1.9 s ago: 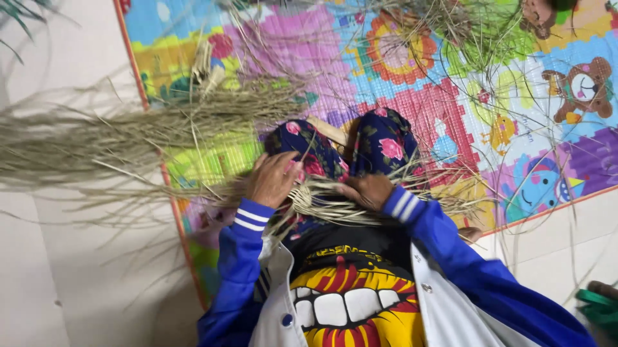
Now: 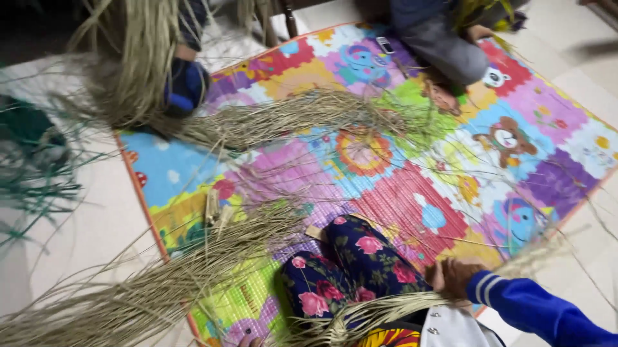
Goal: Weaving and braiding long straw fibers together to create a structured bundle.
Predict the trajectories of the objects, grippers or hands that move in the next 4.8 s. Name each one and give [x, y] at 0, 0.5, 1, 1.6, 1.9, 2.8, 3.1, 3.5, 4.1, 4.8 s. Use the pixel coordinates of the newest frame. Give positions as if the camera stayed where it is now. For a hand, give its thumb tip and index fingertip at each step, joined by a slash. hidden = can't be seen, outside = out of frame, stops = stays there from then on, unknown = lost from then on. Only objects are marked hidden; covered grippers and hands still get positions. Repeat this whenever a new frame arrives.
partly woven straw bundle: [344, 318] [344, 315] [322, 327] [334, 314] [331, 337] [307, 338] [297, 339] [299, 324] [311, 320] [316, 326]
right hand: [449, 279]/[444, 263] [445, 279]/[445, 279] [436, 302]/[461, 309] [438, 247]/[451, 244] [399, 276]/[391, 266] [331, 325]/[324, 306] [324, 325]/[319, 304] [323, 323]/[320, 303] [339, 341]/[329, 308] [345, 317]/[328, 299]

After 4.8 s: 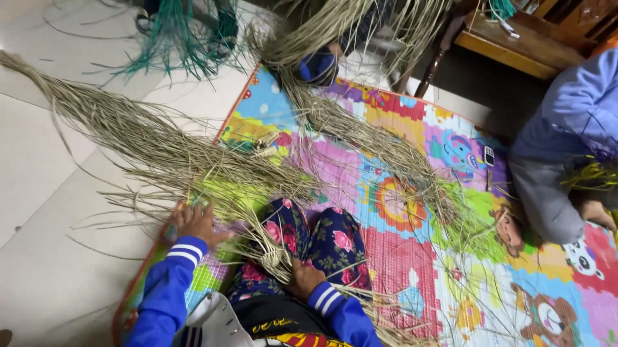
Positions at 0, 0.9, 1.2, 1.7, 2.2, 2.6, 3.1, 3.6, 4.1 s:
partly woven straw bundle: [274, 257] [285, 277] stops
left hand: [230, 234]/[209, 199] [301, 252]/[326, 233] [263, 206]/[290, 191] [273, 222]/[295, 207] [269, 225]/[300, 221] [304, 256]/[320, 249] [307, 270]/[330, 274] [188, 234]/[196, 265] [189, 248]/[194, 269]
right hand: [288, 284]/[293, 260] [294, 262]/[297, 245] [298, 269]/[310, 246] [288, 257]/[297, 228] [288, 270]/[290, 238] [297, 263]/[304, 248] [341, 239]/[343, 251] [345, 240]/[345, 256] [311, 241]/[314, 252]

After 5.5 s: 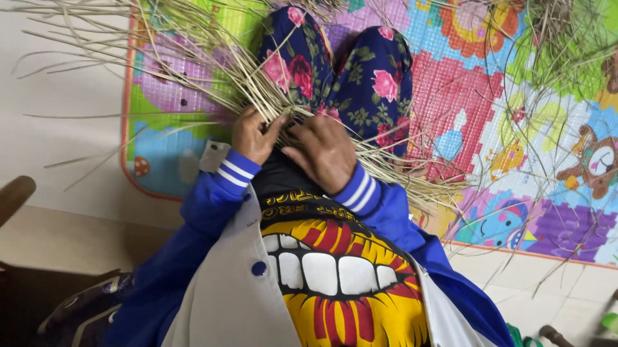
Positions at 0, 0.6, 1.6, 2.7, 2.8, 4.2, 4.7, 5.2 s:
partly woven straw bundle: [287, 123] [274, 124] [289, 126] stops
single long straw strand: hidden hidden [349, 130] [358, 105] [341, 89] [289, 99] [414, 106] [328, 112]
left hand: [288, 118]/[282, 116] [284, 129]/[280, 124] [340, 145]/[344, 142] [343, 127]/[346, 123] [337, 117]/[338, 110] unknown
right hand: [284, 149]/[293, 130] [286, 60]/[272, 40] [355, 134]/[354, 136] [460, 105]/[452, 100] [375, 113]/[363, 92] [491, 93]/[482, 97] [464, 82]/[455, 97] [374, 89]/[359, 99]

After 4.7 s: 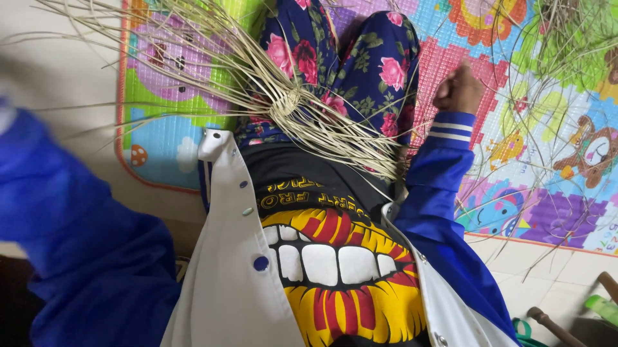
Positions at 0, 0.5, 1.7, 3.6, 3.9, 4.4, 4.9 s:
single long straw strand: [415, 82] [325, 87] [326, 75] [294, 69] [315, 78] [318, 82] [319, 87]
left hand: [88, 5]/outside [292, 38]/[300, 40] [231, 7]/[234, 9] [174, 37]/[169, 32] [293, 107]/[292, 103] [302, 113]/[302, 106] [311, 116]/[310, 110]
right hand: [467, 61]/[457, 77] [374, 63]/[358, 74] [371, 101]/[356, 110] [551, 111]/[560, 89] [377, 117]/[376, 103] [311, 126]/[313, 116] [314, 121]/[318, 116]

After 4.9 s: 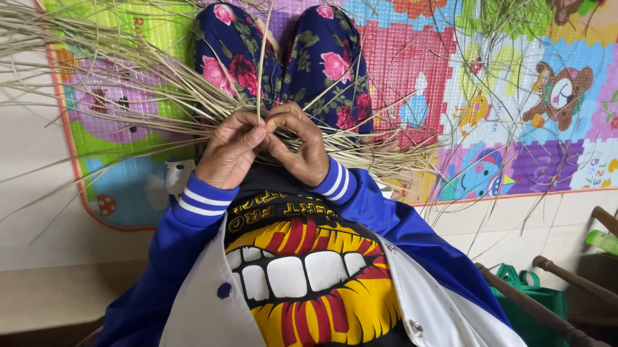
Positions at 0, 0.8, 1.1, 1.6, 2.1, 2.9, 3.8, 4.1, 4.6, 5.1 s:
partly woven straw bundle: [261, 130] [261, 130] [261, 130] [261, 130] [261, 130] [230, 125] [237, 124] [231, 129] [225, 124] [226, 123]
single long straw strand: [260, 101] [254, 122] [261, 118] [224, 118] [231, 115] [230, 116] [251, 105] [269, 96] stops
left hand: [262, 130]/[260, 124] [195, 105]/[197, 99] outside [130, 121]/[113, 109] [218, 124]/[216, 122] [217, 123]/[210, 120] [224, 134]/[219, 133] [224, 135]/[218, 132] stops
right hand: [261, 136]/[264, 130] [280, 132]/[279, 132] [294, 117]/[290, 116] [246, 111]/[243, 111] [246, 112]/[248, 111] [250, 114]/[247, 115] [266, 91]/[266, 92] [232, 125]/[229, 123] [223, 126]/[213, 120] [225, 140]/[233, 136]

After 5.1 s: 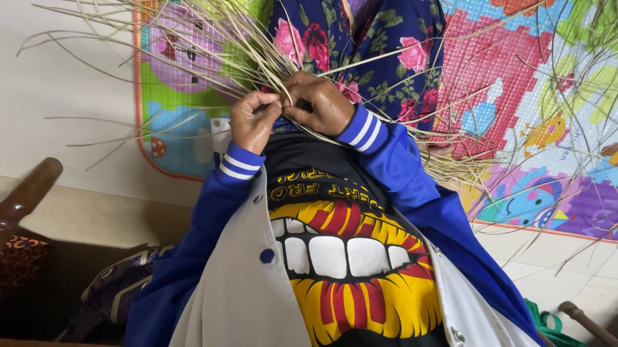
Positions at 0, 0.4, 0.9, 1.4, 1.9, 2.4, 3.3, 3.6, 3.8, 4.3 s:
single long straw strand: [333, 70] [351, 70] [341, 76] [358, 70] [333, 59] [334, 64] stops
right hand: [284, 111]/[292, 108] [289, 108]/[295, 104] [293, 109]/[294, 107] [280, 101]/[287, 99] [289, 99]/[280, 84] [288, 111]/[298, 107] [299, 111]/[307, 102] [297, 107]/[308, 98] [296, 105]/[304, 94] [303, 107]/[310, 102]

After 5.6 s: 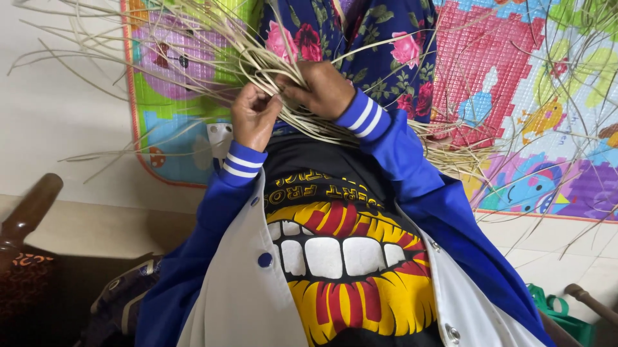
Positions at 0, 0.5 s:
right hand: [287, 93]/[283, 82] [293, 103]/[292, 97]

